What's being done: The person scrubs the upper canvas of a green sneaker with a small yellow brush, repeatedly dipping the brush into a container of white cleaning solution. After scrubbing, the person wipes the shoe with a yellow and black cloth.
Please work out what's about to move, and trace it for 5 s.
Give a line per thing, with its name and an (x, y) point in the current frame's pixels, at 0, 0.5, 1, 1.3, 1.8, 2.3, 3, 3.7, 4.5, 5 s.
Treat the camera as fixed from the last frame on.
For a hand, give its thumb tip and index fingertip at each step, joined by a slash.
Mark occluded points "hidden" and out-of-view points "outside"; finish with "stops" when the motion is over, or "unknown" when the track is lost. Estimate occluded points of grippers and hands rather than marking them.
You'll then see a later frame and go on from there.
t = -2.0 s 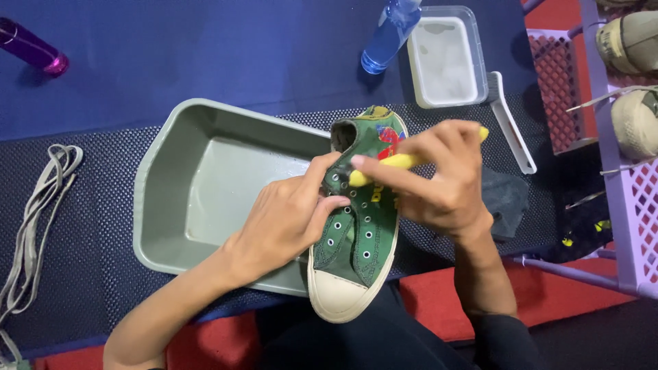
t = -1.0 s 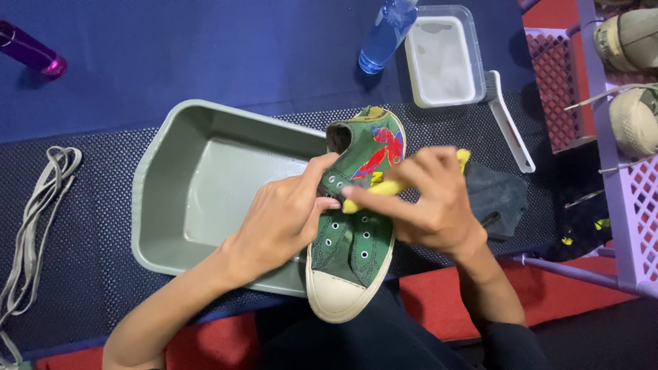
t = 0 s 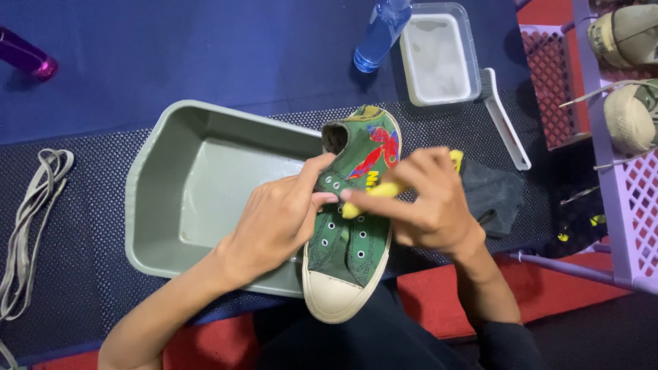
small yellow brush: (399, 186) (414, 181) (425, 179) (417, 193) (412, 204) (425, 194) (444, 187) (483, 29) (495, 55) (458, 200)
right hand: (384, 194)/(346, 191) (408, 186)/(358, 182) (408, 181)/(365, 179) (406, 203)/(359, 195) (389, 217)/(348, 213) (406, 202)/(363, 199) (435, 197)/(389, 196) (456, 30)/(454, 10) (479, 52)/(475, 30) (447, 199)/(439, 198)

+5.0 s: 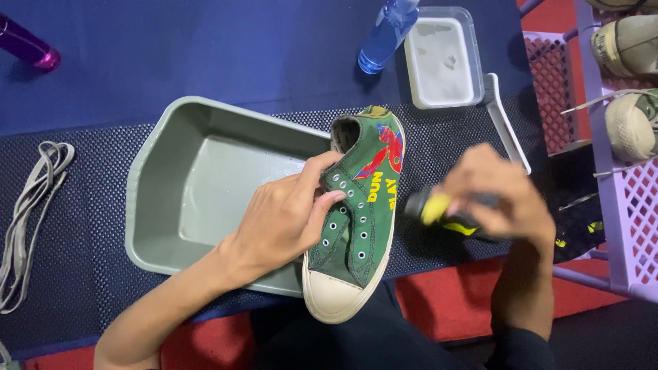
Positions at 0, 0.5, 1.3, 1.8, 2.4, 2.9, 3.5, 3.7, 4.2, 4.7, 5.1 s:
small yellow brush: (461, 203) (430, 244) (436, 200) (411, 204) (413, 181) (419, 178) (413, 186) (419, 183) (430, 164) (448, 162) (455, 146)
right hand: (450, 202)/(441, 201) (404, 262)/(384, 253) (425, 202)/(377, 206) (374, 219)/(356, 220) (366, 201)/(362, 196) (396, 180)/(363, 191) (378, 198)/(354, 196) (401, 182)/(361, 193) (427, 158)/(374, 165) (442, 161)/(395, 164) (434, 145)/(397, 150)

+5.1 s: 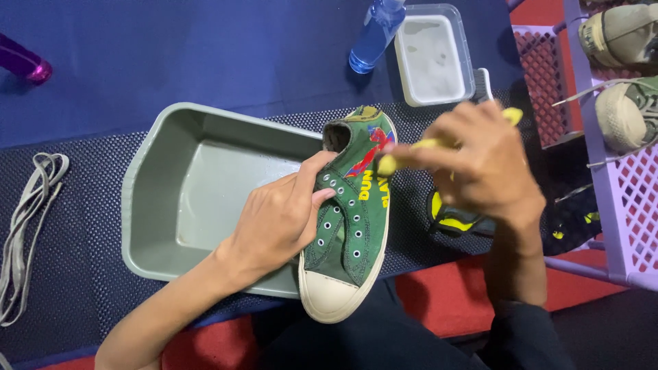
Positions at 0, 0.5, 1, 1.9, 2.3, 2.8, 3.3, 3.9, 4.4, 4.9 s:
small yellow brush: (445, 143) (436, 151) (449, 141) (425, 161) (443, 172) (445, 157) (419, 179) (399, 172) (413, 182) (409, 212)
right hand: (424, 142)/(388, 149) (429, 151)/(380, 163) (429, 143)/(396, 143) (407, 160)/(376, 166) (435, 189)/(391, 182) (432, 185)/(392, 170) (403, 182)/(368, 191) (378, 172)/(348, 187) (411, 200)/(358, 197) (389, 229)/(359, 233)

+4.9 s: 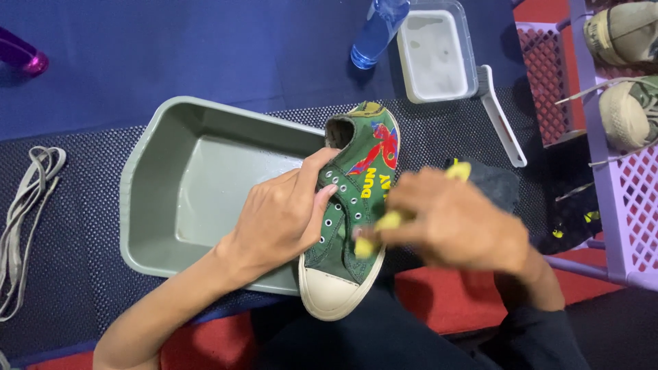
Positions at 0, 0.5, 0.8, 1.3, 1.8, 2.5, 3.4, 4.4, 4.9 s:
green canvas sneaker without laces: (349, 212) (350, 211) (350, 211) (351, 211) (357, 209) (371, 206) (343, 220) (339, 210) (336, 215)
small yellow brush: (410, 211) (432, 209) (432, 215) (422, 250) (422, 210) stops
yellow and black cloth: (488, 188) (488, 188) (488, 188) (488, 188) (488, 188) (508, 162) (375, 130) (439, 161) (434, 195)
left hand: (327, 188)/(332, 154) (329, 188)/(334, 155) (328, 188)/(332, 154) (329, 187)/(332, 152) (335, 184)/(337, 152) (375, 147)/(346, 130) (338, 122)/(335, 136) (338, 111)/(336, 133) (339, 113)/(337, 138)
right hand: (390, 227)/(360, 231) (407, 213)/(378, 217) (422, 223)/(377, 224) (415, 257)/(373, 252) (438, 194)/(438, 176) (510, 162)/(522, 130) (387, 188)/(366, 132) (432, 205)/(456, 192) (424, 216)/(436, 199)

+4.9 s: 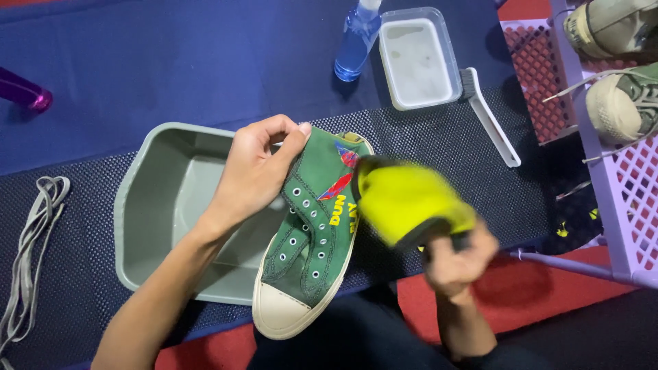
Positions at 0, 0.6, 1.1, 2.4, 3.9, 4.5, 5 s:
green canvas sneaker without laces: (314, 228) (310, 244) (304, 235) (310, 234) (299, 250) stops
yellow and black cloth: (411, 203) (334, 183) (341, 200) (361, 227) (409, 285) (473, 218) (425, 203)
left hand: (310, 128)/(310, 153) (300, 136)/(298, 156) (312, 134)/(302, 158) (314, 135)/(304, 156) (321, 146)/(308, 123) (415, 193)/(391, 175) (445, 195)/(372, 157)
right hand: (404, 225)/(414, 207) (341, 273)/(289, 226) (351, 271)/(322, 244) (358, 282)/(341, 242) (483, 316)/(420, 290) (588, 220)/(563, 222) (482, 195)/(493, 175)

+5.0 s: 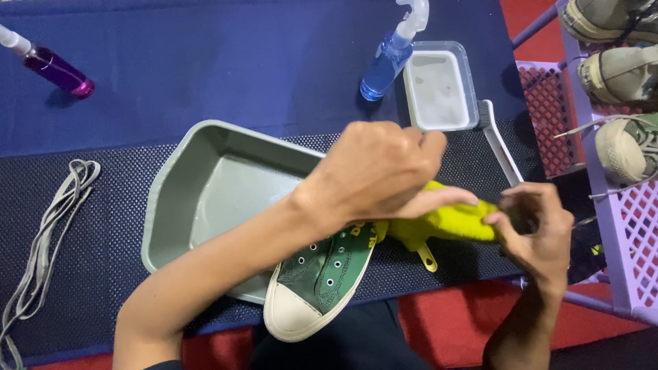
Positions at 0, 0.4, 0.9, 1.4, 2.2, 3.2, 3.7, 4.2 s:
yellow and black cloth: (444, 218) (487, 217) (554, 165) (493, 223) (486, 202) (500, 228) (379, 178) (427, 191)
left hand: (473, 207)/(405, 168) (439, 179)/(418, 155) (570, 214)/(566, 154) (449, 183)/(530, 180) (469, 212)/(459, 190) (371, 172)/(372, 149) (328, 176)/(329, 167) (343, 176)/(341, 168)
right hand: (494, 216)/(506, 199) (630, 227)/(630, 214) (608, 220)/(632, 168) (522, 239)/(557, 203) (487, 257)/(499, 199) (528, 245)/(527, 210) (365, 228)/(353, 182) (420, 196)/(429, 183)

